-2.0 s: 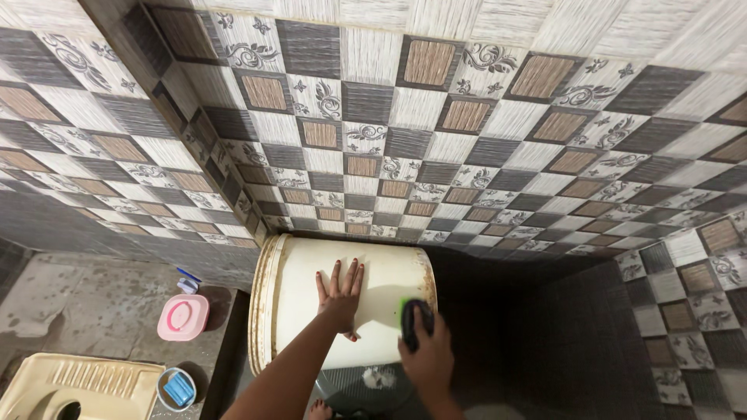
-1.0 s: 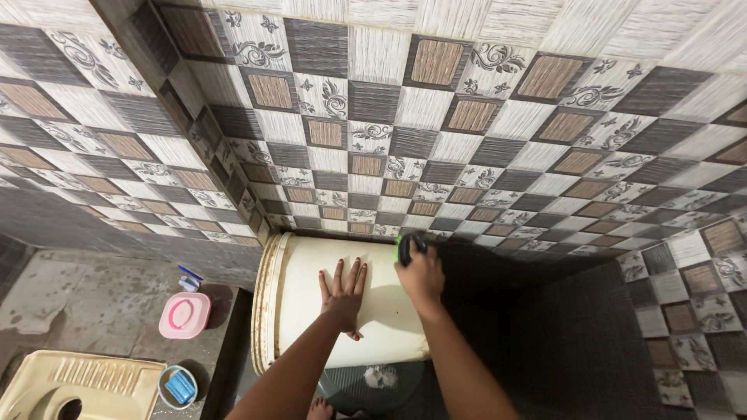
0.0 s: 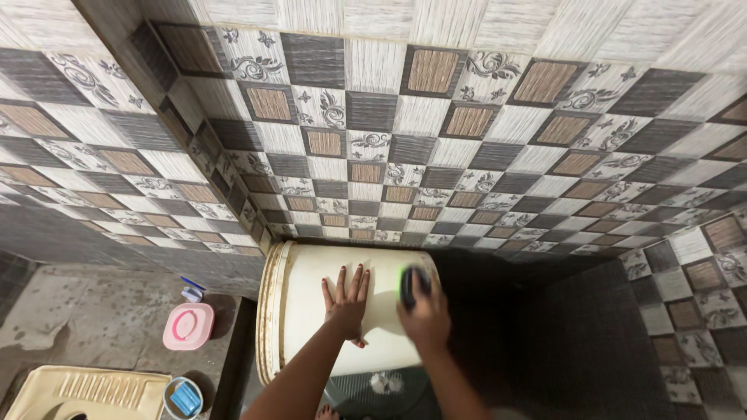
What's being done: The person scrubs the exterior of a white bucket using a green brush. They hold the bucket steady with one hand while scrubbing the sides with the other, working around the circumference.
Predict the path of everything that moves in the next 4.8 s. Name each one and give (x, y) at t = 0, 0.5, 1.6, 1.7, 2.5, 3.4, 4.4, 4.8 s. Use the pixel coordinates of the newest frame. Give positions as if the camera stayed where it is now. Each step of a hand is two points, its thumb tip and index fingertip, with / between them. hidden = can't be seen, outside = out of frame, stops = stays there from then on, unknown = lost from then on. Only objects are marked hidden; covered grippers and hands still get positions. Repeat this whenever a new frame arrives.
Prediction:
green-bristled scrub brush: (413, 286) (407, 252) (416, 331) (415, 311) (415, 278) (408, 259) (413, 299) (418, 254)
right hand: (399, 306)/(416, 273) (395, 269)/(407, 245) (401, 343)/(418, 309) (401, 330)/(418, 297) (399, 294)/(415, 264) (397, 275)/(411, 250) (398, 316)/(415, 284) (405, 271)/(419, 246)

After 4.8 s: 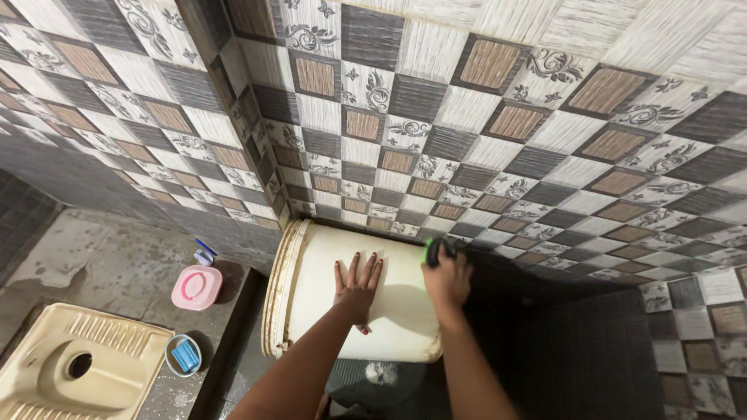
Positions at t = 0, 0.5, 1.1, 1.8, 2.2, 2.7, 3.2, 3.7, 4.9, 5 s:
green-bristled scrub brush: (438, 253) (440, 322) (434, 339) (442, 339) (444, 261) (437, 295) (441, 326) (449, 261) (444, 262) (445, 254)
right hand: (422, 268)/(440, 246) (422, 340)/(444, 308) (416, 348)/(440, 321) (418, 354)/(450, 324) (428, 268)/(467, 247) (423, 308)/(455, 283) (422, 339)/(448, 312) (436, 274)/(454, 250) (428, 278)/(449, 255) (430, 263)/(450, 243)

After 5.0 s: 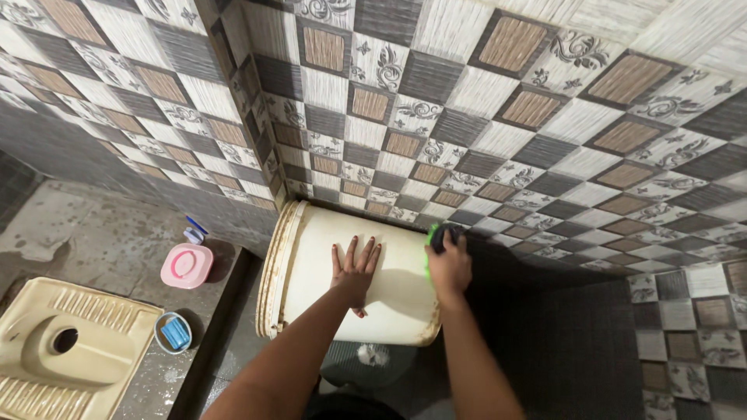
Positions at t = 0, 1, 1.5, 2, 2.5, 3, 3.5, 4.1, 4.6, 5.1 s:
green-bristled scrub brush: (440, 243) (439, 304) (441, 249) (434, 283) (454, 290) (452, 302) (449, 293) (408, 278) (389, 287) (382, 268)
left hand: (361, 320)/(376, 245) (361, 320)/(376, 244) (361, 323)/(375, 246) (361, 323)/(374, 248) (308, 237)/(279, 250) (315, 261)/(287, 268) (354, 326)/(352, 242) (351, 327)/(352, 244) (351, 329)/(352, 246) (358, 287)/(354, 247)
right hand: (424, 251)/(445, 232) (423, 319)/(446, 293) (426, 255)/(446, 236) (420, 298)/(442, 272) (457, 279)/(457, 265) (442, 301)/(463, 279) (429, 305)/(453, 282) (402, 299)/(413, 264) (381, 312)/(388, 275) (375, 293)/(387, 255)

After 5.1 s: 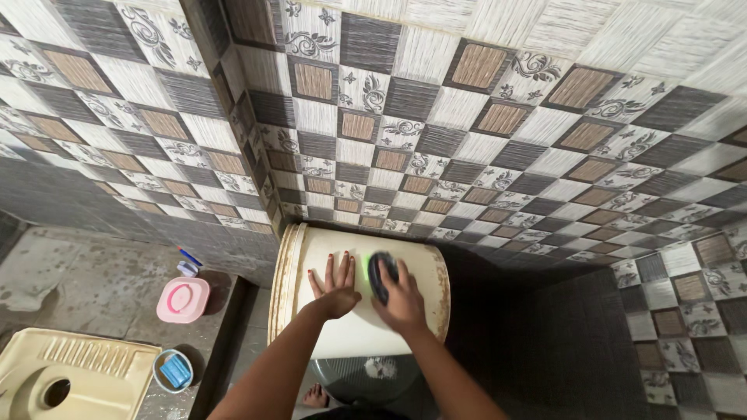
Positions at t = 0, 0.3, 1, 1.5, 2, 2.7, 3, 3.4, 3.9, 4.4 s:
green-bristled scrub brush: (381, 275) (436, 291) (437, 257) (418, 260) (394, 266) (433, 270) (403, 252) (439, 262) (448, 271) (447, 275)
left hand: (359, 296)/(350, 258) (355, 288)/(366, 267) (360, 334)/(351, 255) (363, 332)/(347, 254) (361, 333)/(349, 254) (363, 335)/(352, 255) (362, 335)/(353, 256) stops
right hand: (376, 300)/(384, 263) (423, 311)/(440, 279) (425, 264)/(437, 247) (413, 279)/(422, 249) (390, 290)/(393, 253) (423, 291)/(436, 257) (394, 274)/(408, 244) (426, 279)/(443, 252) (435, 287)/(453, 258) (431, 292)/(448, 263)

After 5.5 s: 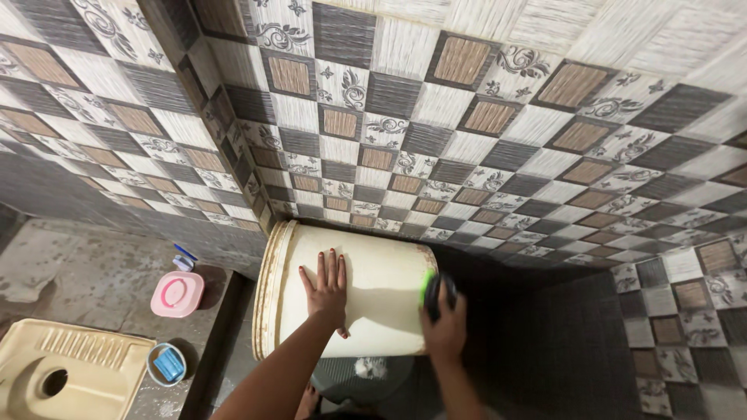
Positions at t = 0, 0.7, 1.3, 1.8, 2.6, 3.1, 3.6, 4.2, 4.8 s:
white plastic bucket: (344, 292) (346, 290) (347, 291) (352, 290) stops
green-bristled scrub brush: (437, 294) (430, 276) (425, 288) (432, 318) (445, 315) (448, 328) (441, 323) (436, 264) (434, 259)
left hand: (344, 339)/(339, 256) (346, 337)/(338, 256) (348, 337)/(341, 255) (352, 337)/(342, 255) (301, 282)/(282, 294) (301, 300)/(289, 306) (339, 306)/(298, 266) (348, 342)/(348, 258) (349, 346)/(351, 262)
right hand: (420, 310)/(443, 283) (414, 295)/(434, 266) (412, 308)/(429, 276) (414, 335)/(437, 305) (441, 314)/(454, 292) (436, 337)/(463, 313) (423, 340)/(450, 308) (427, 272)/(439, 255) (423, 268)/(436, 248)

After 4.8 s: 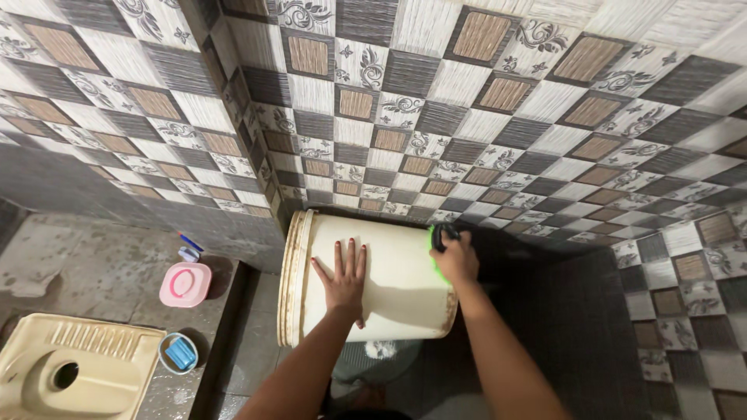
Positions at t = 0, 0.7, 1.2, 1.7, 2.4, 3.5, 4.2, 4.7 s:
green-bristled scrub brush: (441, 244) (472, 297) (468, 297) (455, 284) (444, 245) (441, 256) (439, 245) (439, 254)
left hand: (360, 328)/(361, 246) (340, 261)/(286, 241) (305, 264)/(293, 276) (373, 317)/(372, 242) (367, 324)/(364, 243) stops
right hand: (431, 253)/(442, 233) (483, 288)/(469, 285) (474, 296)/(468, 274) (444, 296)/(464, 272) (433, 255)/(445, 234) (428, 272)/(442, 247) (428, 260)/(443, 234) (424, 273)/(439, 244)

